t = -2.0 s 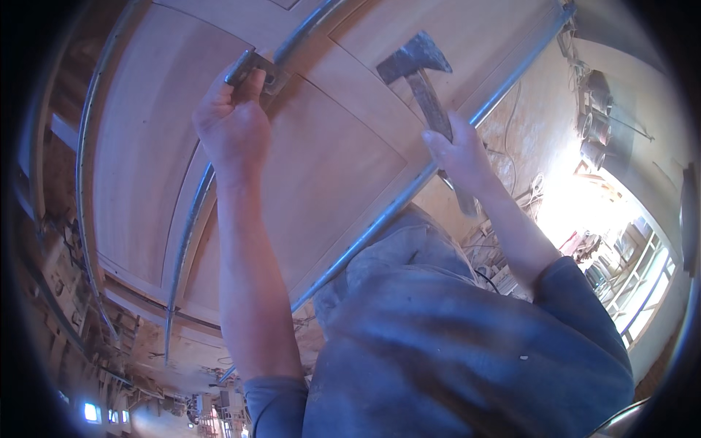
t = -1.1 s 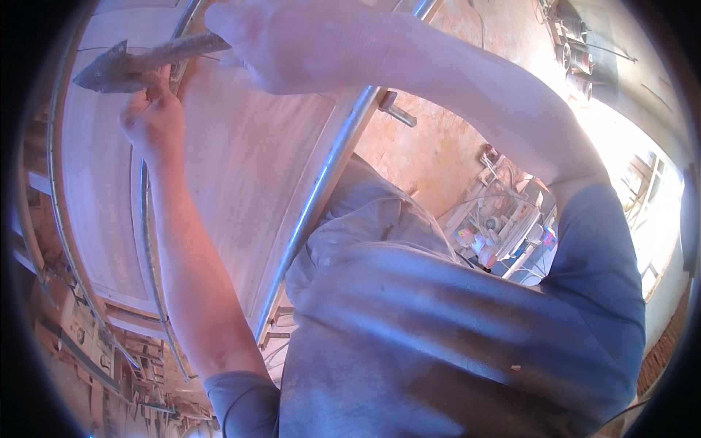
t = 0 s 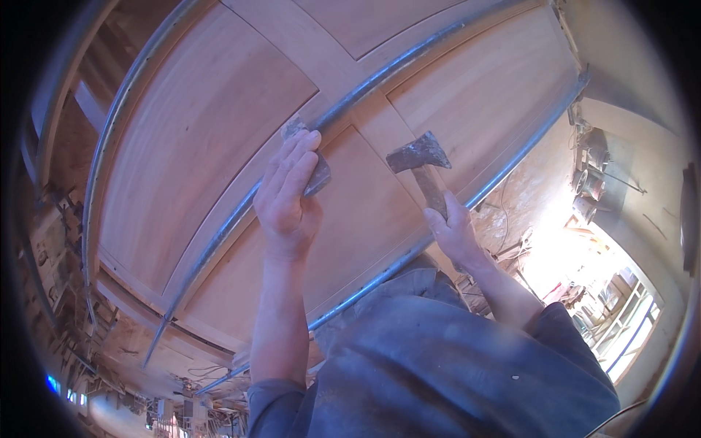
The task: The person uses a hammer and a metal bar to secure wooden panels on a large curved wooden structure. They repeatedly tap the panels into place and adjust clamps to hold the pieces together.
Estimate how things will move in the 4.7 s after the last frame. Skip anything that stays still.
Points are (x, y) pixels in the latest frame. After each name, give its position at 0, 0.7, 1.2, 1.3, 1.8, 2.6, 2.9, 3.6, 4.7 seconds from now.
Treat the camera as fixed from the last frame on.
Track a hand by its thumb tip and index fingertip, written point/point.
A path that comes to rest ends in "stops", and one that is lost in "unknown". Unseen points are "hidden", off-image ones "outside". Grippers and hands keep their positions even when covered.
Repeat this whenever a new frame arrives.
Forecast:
hatchet-style hammer with wooden handle: (427, 182) (365, 12) outside outside outside (357, 28) (389, 61) (298, 176) (315, 158)
flat slotted metal bar: (307, 159) outside outside outside outside (184, 4) (122, 75) (213, 250) (181, 314)
left hand: (301, 162)/(315, 143) outside outside outside outside outside/(172, 3) (110, 77)/(113, 74) (219, 251)/(200, 243) (196, 324)/(183, 324)
right hand: (429, 209)/(432, 204) (376, 54)/(383, 56) outside outside outside outside (391, 95)/(394, 91) (316, 198)/(317, 184) (321, 182)/(326, 169)

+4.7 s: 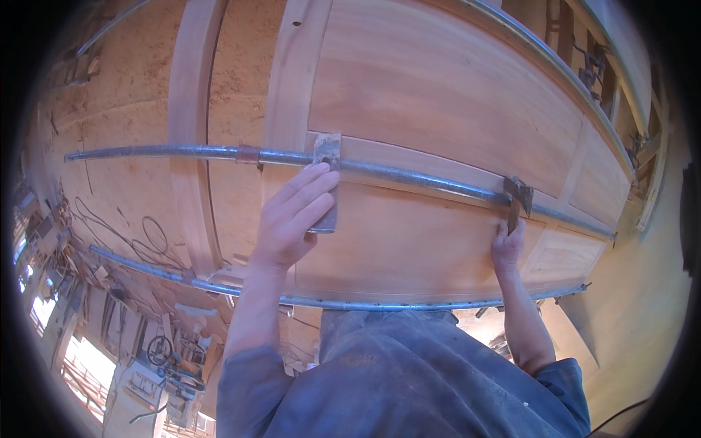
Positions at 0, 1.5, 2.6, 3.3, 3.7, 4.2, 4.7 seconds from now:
hatchet-style hammer with wooden handle: (515, 209) (344, 223) (417, 299) (389, 326) (368, 339) (328, 347) (332, 342)
flat slotted metal bar: (324, 183) (316, 163) (275, 307) (299, 320) (306, 316) (303, 311) (298, 312)
left hand: (316, 211)/(327, 199) (314, 167)/(324, 149) (278, 307)/(284, 299) (299, 323)/(302, 325) (300, 323)/(307, 324) (306, 320)/(310, 313) (296, 313)/(302, 312)
right hand: (503, 222)/(509, 219) (381, 250)/(385, 247) (419, 322)/(427, 313) (396, 344)/(403, 336) (370, 357)/(377, 349) (349, 357)/(348, 357) (346, 356)/(351, 351)

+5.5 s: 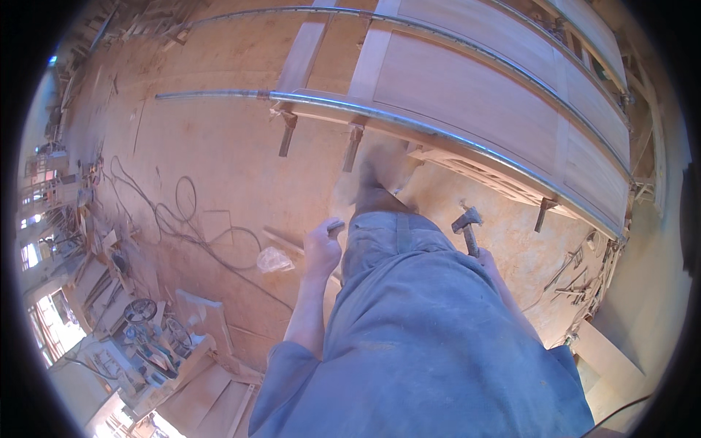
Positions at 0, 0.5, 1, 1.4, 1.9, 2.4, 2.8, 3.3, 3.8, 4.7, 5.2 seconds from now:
hatchet-style hammer with wooden handle: (470, 233) (463, 233) (426, 232) (445, 251) (432, 284) (421, 309) (448, 325) (478, 336) (512, 348) (596, 297) (623, 273)
flat slotted metal bar: (335, 230) (305, 224) (275, 241) (287, 211) (309, 258) (362, 225) (472, 226) (565, 240) (582, 269) (616, 248) (630, 236)
left hand: (336, 228)/(339, 221) (308, 223)/(307, 221) (274, 228)/(276, 228) (290, 203)/(293, 202) (312, 254)/(309, 255) (372, 220)/(365, 222) (478, 226)/(472, 221) (568, 241)/(567, 235) (585, 270)/(581, 265) (618, 248)/(615, 241) (632, 236)/(629, 231)
right hand: (466, 258)/(471, 260) (453, 253)/(460, 258) (422, 257)/(428, 256) (432, 266)/(438, 271) (424, 335)/(425, 340) (407, 317)/(404, 317) (437, 335)/(432, 335) (466, 346)/(461, 346) (508, 360)/(505, 361) (585, 319)/(583, 321) (622, 281)/(621, 282)

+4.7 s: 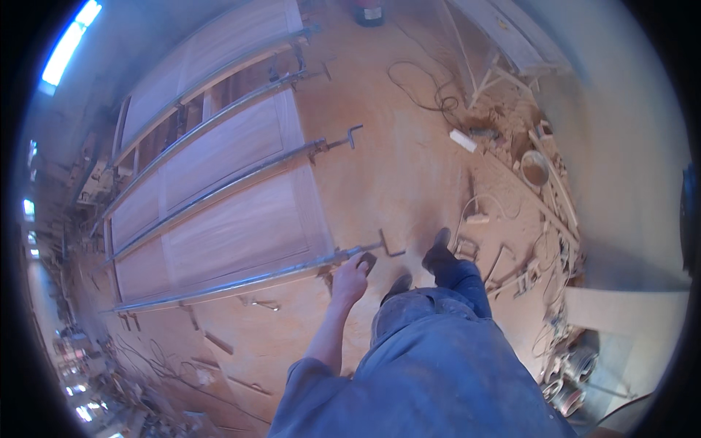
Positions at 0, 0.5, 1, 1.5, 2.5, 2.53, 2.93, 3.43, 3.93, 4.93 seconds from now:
hatchet-style hammer with wooden handle: (484, 310) (545, 224) (502, 118) (444, 54) outside outside (288, 5) (279, 10) (260, 20) (265, 16)
flat slotted metal bar: (366, 264) (416, 205) (399, 131) (344, 39) (305, 16) (303, 16) (302, 18) (291, 32) (285, 41) (285, 37)
left hand: (365, 264)/(362, 254) (417, 203)/(411, 199) (397, 126)/(392, 128) (354, 36)/(344, 39) (307, 16)/(303, 20) (306, 16)/(301, 20) (305, 17)/(295, 22) (284, 29)/(287, 41) (281, 39)/(279, 48) (281, 36)/(280, 40)
right hand: (485, 346)/(487, 348) (548, 238)/(549, 240) (507, 129)/(509, 132) (490, 77)/(494, 80) outside outside outside (287, 1)/(284, 3) (266, 9)/(265, 11) (262, 13)/(262, 18)

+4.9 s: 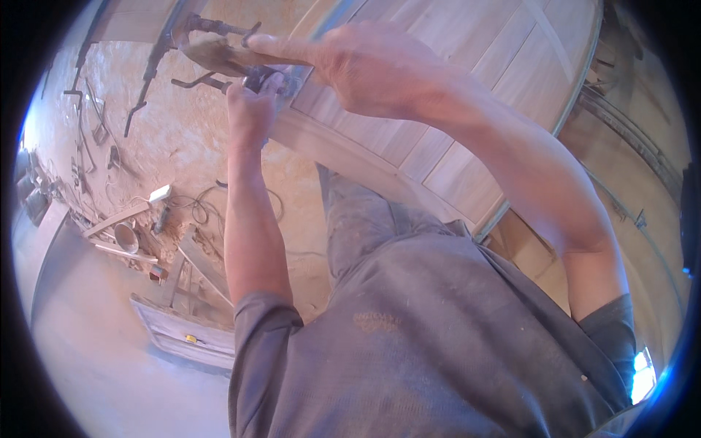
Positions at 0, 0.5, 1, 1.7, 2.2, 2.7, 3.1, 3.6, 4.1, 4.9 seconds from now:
hatchet-style hammer with wooden handle: (250, 57) (260, 90) (286, 88) (453, 141) (435, 150) (482, 181) (502, 202) (543, 178) (596, 128) (599, 113)
flat slotted metal bar: (268, 82) (271, 82) (252, 84) (312, 5) outside (465, 37) (527, 78) (553, 69) (562, 75) (556, 78)
left hand: (277, 77)/(278, 71) (272, 80)/(277, 67) (245, 81)/(245, 69) outside outside (471, 29)/(461, 24) (535, 72)/(528, 65) (559, 66)/(555, 61) (569, 79)/(562, 76) (564, 72)/(555, 62)
right hand: (323, 72)/(256, 45) (327, 109)/(265, 82) (313, 125)/(274, 81) (449, 171)/(462, 142) (426, 170)/(444, 150) (467, 195)/(467, 188) (494, 213)/(495, 204) (535, 190)/(540, 179) (582, 150)/(597, 135) (584, 130)/(598, 112)

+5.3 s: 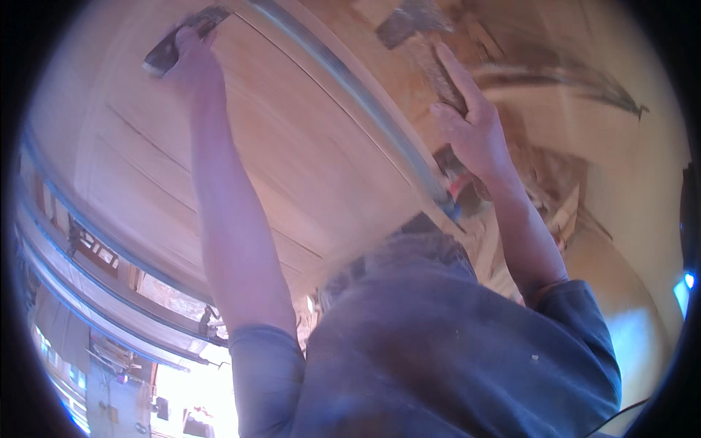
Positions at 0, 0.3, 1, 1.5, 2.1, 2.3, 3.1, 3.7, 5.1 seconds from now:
hatchet-style hammer with wooden handle: (432, 64) (471, 169) (438, 245) (383, 236) (461, 224) (458, 229) (421, 260) (416, 268) (375, 224)
flat slotted metal bar: (186, 41) (320, 175) (366, 237) (344, 263) (363, 228) (380, 215) (394, 197) (393, 199) (322, 277)
left hand: (186, 33)/(180, 29) (318, 166)/(307, 151) (365, 236)/(365, 222) (343, 264)/(337, 251) (360, 227)/(354, 212) (379, 214)/(374, 197) (401, 195)/(390, 181) (398, 196)/(392, 181) (316, 271)/(311, 257)
right hand: (438, 104)/(437, 47) (468, 201)/(478, 161) (445, 265)/(445, 239) (400, 251)/(390, 231) (457, 251)/(466, 221) (458, 253)/(467, 224) (447, 271)/(428, 269) (446, 275)/(423, 276) (397, 238)/(377, 223)

